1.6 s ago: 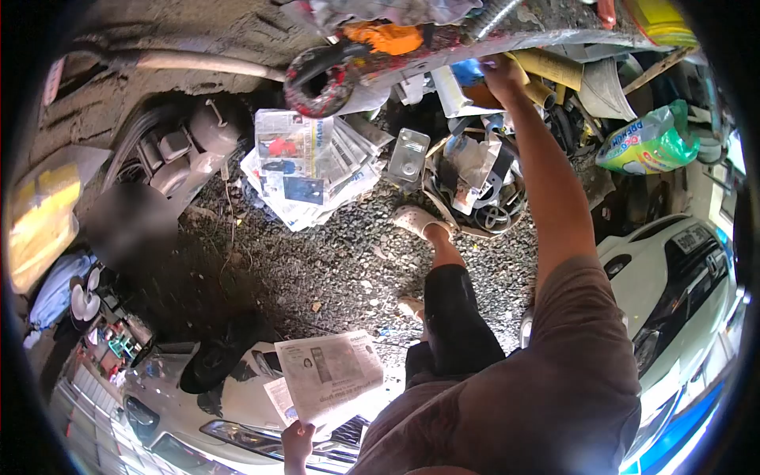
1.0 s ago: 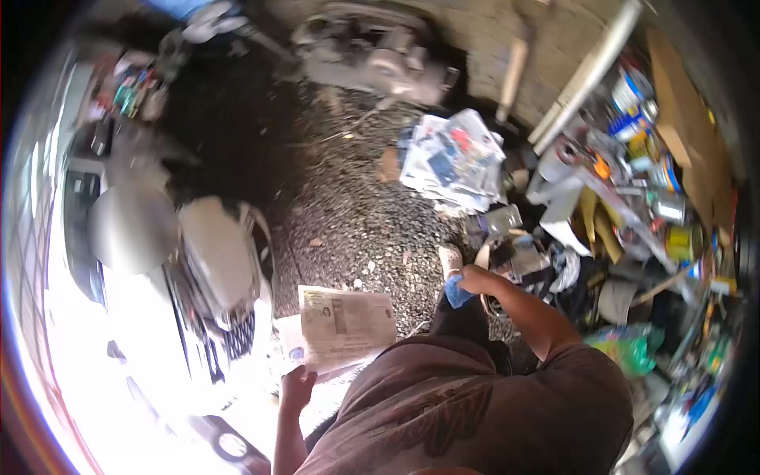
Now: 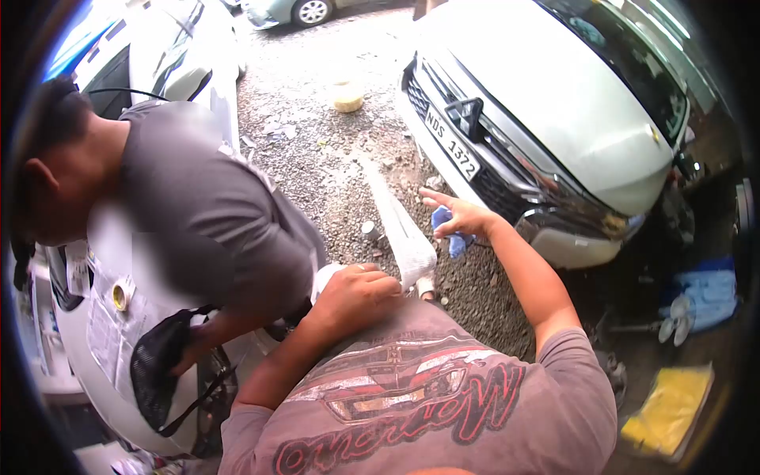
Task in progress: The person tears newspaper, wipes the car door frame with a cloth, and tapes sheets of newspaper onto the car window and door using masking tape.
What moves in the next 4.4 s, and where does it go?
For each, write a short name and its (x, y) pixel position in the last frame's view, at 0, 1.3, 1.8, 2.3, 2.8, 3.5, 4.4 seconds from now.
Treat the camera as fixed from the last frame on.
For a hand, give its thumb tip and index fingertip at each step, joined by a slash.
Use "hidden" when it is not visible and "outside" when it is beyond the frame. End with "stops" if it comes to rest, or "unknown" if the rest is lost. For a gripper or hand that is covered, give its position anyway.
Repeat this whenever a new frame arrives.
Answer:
blue cloth: (450, 232) (502, 63) (535, 20) (512, 69) (509, 146) (500, 102) (318, 35)
newspaper sheet with 'metro' headline: (401, 232) (451, 115) (437, 55) (417, 111) (422, 163) (426, 163) (241, 98)
left hand: (393, 296)/(393, 292) (405, 210)/(397, 195) (318, 167)/(311, 165) (298, 156)/(296, 151) (337, 174)/(330, 165) (313, 206)/(316, 203) (165, 156)/(157, 148)
right hand: (439, 238)/(423, 192) (477, 57)/(461, 54) outside (489, 56)/(486, 63) (494, 143)/(493, 143) (492, 110)/(491, 109) (304, 38)/(291, 35)

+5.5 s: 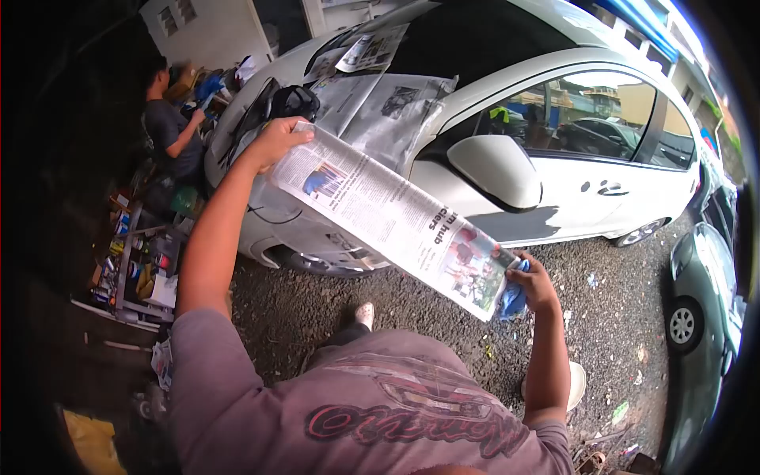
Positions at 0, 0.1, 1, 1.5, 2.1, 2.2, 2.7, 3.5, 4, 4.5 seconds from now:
blue cloth: (513, 294) (522, 268) (614, 254) (669, 219) (652, 158) (640, 142) (636, 137) (638, 138) (601, 136) (624, 134)
newspaper sheet with 'metro' headline: (392, 218) (397, 197) (535, 165) (616, 166) (606, 134) (598, 122) (604, 127) (593, 125) stops
left hand: (314, 137)/(317, 136) (318, 120)/(320, 119) (450, 91)/(451, 87) (553, 110)/(552, 107) (549, 108)/(545, 103) (537, 102)/(531, 95) (627, 134)/(634, 114) (548, 135)/(532, 109) (551, 135)/(541, 110) (549, 135)/(540, 109)
right hand: (508, 271)/(507, 258) (519, 247)/(516, 233) (623, 223)/(618, 225) (671, 186)/(666, 188) (649, 132)/(647, 134) (638, 117)/(636, 116) (635, 112)/(632, 108) (632, 113)/(630, 112) (581, 137)/(577, 114) (603, 130)/(598, 109)

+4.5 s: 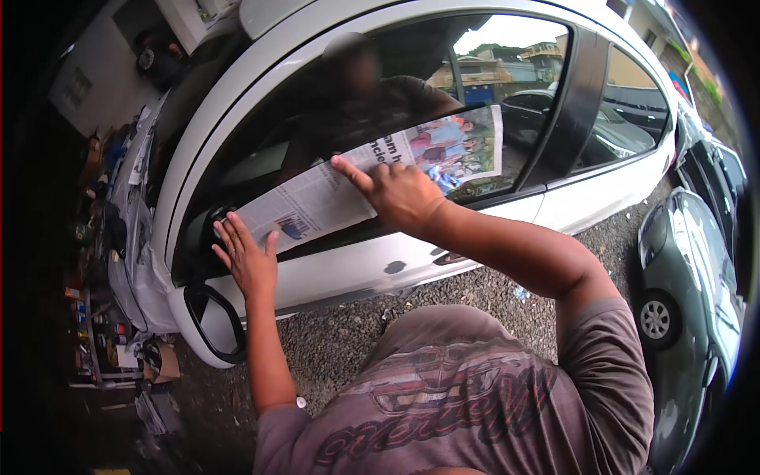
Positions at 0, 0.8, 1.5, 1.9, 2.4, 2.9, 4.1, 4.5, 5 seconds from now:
blue cloth: (443, 178) (564, 166) (574, 172) (556, 166) hidden hidden hidden (515, 206) (579, 247)
newspaper sheet with 'metro' headline: (356, 184) (379, 175) (376, 177) (355, 179) (338, 192) (353, 191) (401, 173) (426, 194) (509, 267)
left hand: (273, 234)/(228, 214) (268, 240)/(228, 214) (468, 148)/(469, 113) (430, 156)/(435, 120) (271, 229)/(248, 212) (366, 215)/(330, 182) (399, 183)/(383, 133) (413, 176)/(411, 161) (489, 241)/(487, 234)
right hand: (374, 191)/(340, 156) (507, 148)/(492, 104) (515, 149)/(505, 100) (501, 150)/(478, 103) (504, 148)/(477, 103) (502, 152)/(475, 101) (487, 142)/(509, 101) (506, 170)/(508, 165) (568, 214)/(570, 202)

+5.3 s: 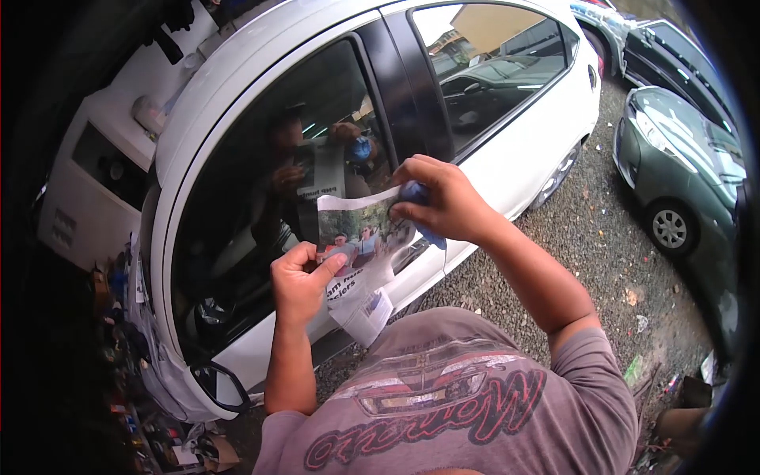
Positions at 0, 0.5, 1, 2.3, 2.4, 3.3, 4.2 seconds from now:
blue cloth: (422, 211) (452, 211) (452, 200) (528, 187) (542, 181) (534, 148) (479, 138)
newspaper sheet with 'metro' headline: (360, 261) (401, 255) (447, 263) (491, 236) (474, 222) (401, 195) (351, 200)
left hand: (340, 258)/(334, 260) (358, 240)/(361, 196) (382, 212)/(386, 199) (475, 145)/(474, 145) (457, 139)/(453, 140) (337, 128)/(334, 136) (261, 160)/(267, 146)
right hand: (398, 216)/(399, 192) (423, 182)/(427, 174) (431, 208)/(401, 171) (493, 151)/(497, 143) (504, 152)/(504, 145) (495, 144)/(482, 115) (433, 98)/(436, 103)

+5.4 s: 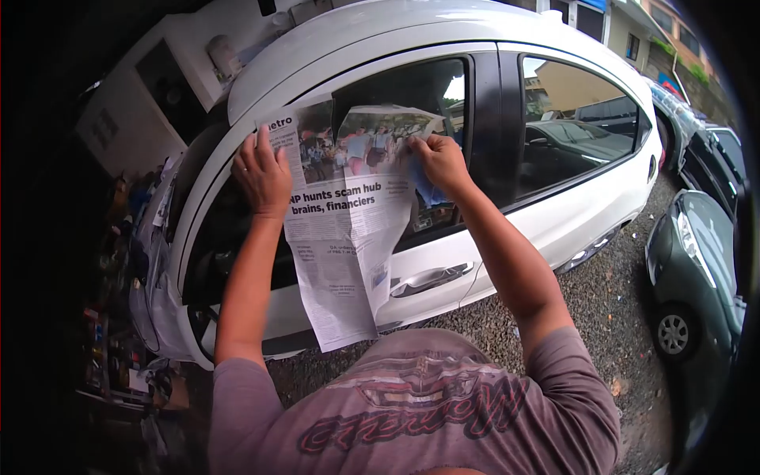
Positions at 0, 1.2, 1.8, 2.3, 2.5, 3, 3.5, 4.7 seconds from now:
blue cloth: (427, 184) (452, 202) (447, 231) (463, 229) (479, 232) (508, 252) (572, 263) (279, 298)
newspaper sheet with 'metro' headline: (344, 220) (346, 210) (348, 227) (336, 245) (339, 242) (342, 231) (256, 220) (180, 301)
left hand: (281, 146)/(266, 127) (348, 197)/(324, 149) (354, 221)/(328, 167) (337, 226)/(316, 166) (334, 226)/(315, 167) (324, 216)/(314, 177) (291, 210)/(295, 191) (255, 314)/(201, 256)
right hand: (409, 138)/(409, 152) (431, 170)/(433, 162) (429, 217)/(430, 206) (445, 211)/(447, 203) (465, 209)/(467, 202) (503, 226)/(504, 227) (580, 231)/(582, 219) (266, 295)/(256, 285)

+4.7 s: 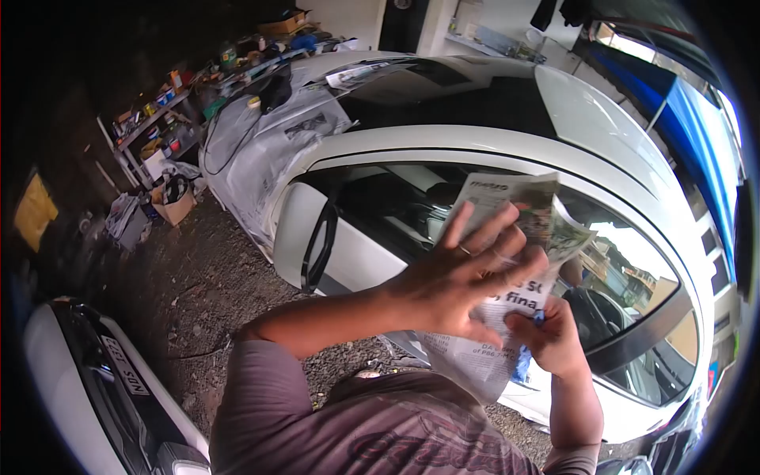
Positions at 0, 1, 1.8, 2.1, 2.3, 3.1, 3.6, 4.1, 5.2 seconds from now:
blue cloth: (527, 350) (490, 372) (428, 375) (421, 372) (416, 362) (413, 343) (431, 299) (503, 106) (597, 153)
newspaper sheet with 'metro' headline: (493, 285) (323, 105) (311, 95) (294, 77) stops
newspaper sheet with pink headline and blue logo: (354, 75) (354, 75) (354, 75) (357, 62) (361, 63) (375, 52) (329, 1) outside (383, 179)
left hand: (494, 343)/(540, 259) (268, 44)/(279, 44) (300, 103)/(287, 101) (333, 81)/(323, 74) (360, 81)/(351, 75) (360, 40)/(359, 45) outside unknown
right hand: (509, 331)/(506, 310) (505, 336)/(507, 326) (455, 349)/(464, 340) (451, 347)/(459, 338) (442, 335)/(451, 329) (434, 316)/(441, 312) (442, 262)/(450, 252) (480, 35)/outside (600, 62)/(602, 63)

